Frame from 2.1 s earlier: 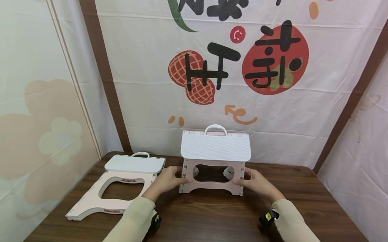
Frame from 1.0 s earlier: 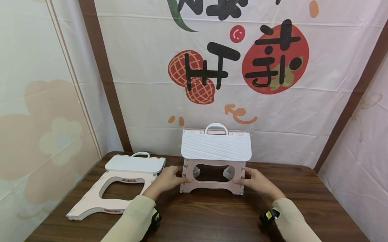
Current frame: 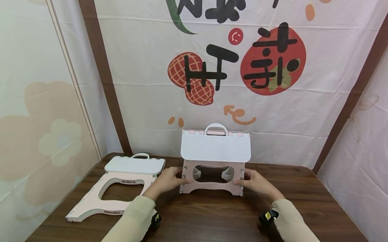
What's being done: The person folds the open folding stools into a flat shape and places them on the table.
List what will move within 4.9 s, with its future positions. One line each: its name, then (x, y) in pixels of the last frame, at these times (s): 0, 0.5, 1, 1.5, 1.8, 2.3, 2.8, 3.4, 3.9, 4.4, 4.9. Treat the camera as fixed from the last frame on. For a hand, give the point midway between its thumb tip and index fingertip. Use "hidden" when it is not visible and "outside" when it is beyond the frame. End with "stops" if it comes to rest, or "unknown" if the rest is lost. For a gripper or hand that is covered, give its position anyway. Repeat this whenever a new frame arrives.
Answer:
left hand: (181, 175) (182, 176) (182, 175) (183, 176) (183, 175) (182, 174) (180, 170) (180, 167) (179, 163) (178, 160) (178, 158)
right hand: (226, 178) (226, 178) (226, 178) (226, 178) (226, 178) (228, 176) (232, 175) (234, 170) (234, 167) (234, 165) (235, 163)

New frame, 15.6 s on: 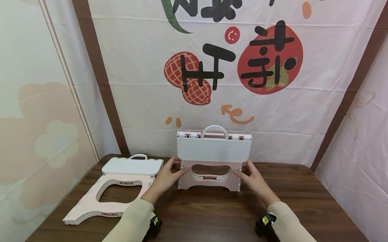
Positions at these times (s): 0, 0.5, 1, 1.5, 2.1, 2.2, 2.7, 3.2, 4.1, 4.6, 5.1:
pink and white folding stool: (212, 160) (212, 159) (211, 160) (211, 159) (212, 161) (212, 161) (212, 163) (212, 166) (212, 170) (211, 172) (212, 175)
left hand: (179, 165) (177, 164) (177, 164) (178, 164) (178, 166) (178, 166) (178, 167) (179, 168) (178, 171) stops
right hand: (228, 168) (228, 167) (228, 168) (229, 168) (230, 168) (230, 169) (229, 169) (230, 171) (229, 174) (229, 176) (229, 177)

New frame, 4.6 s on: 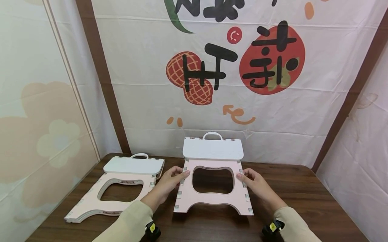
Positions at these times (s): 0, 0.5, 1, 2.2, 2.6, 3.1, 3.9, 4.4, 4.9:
pink and white folding stool: (213, 172) (213, 174) (214, 176) (214, 179) (215, 179) (216, 178) (221, 179) (229, 181) (238, 183)
left hand: (179, 172) (180, 173) (180, 174) (180, 176) (180, 176) (181, 177) (185, 179) (193, 181) (203, 184)
right hand: (231, 176) (231, 177) (231, 179) (232, 181) (232, 182) (234, 183) (239, 184) (246, 187) (256, 189)

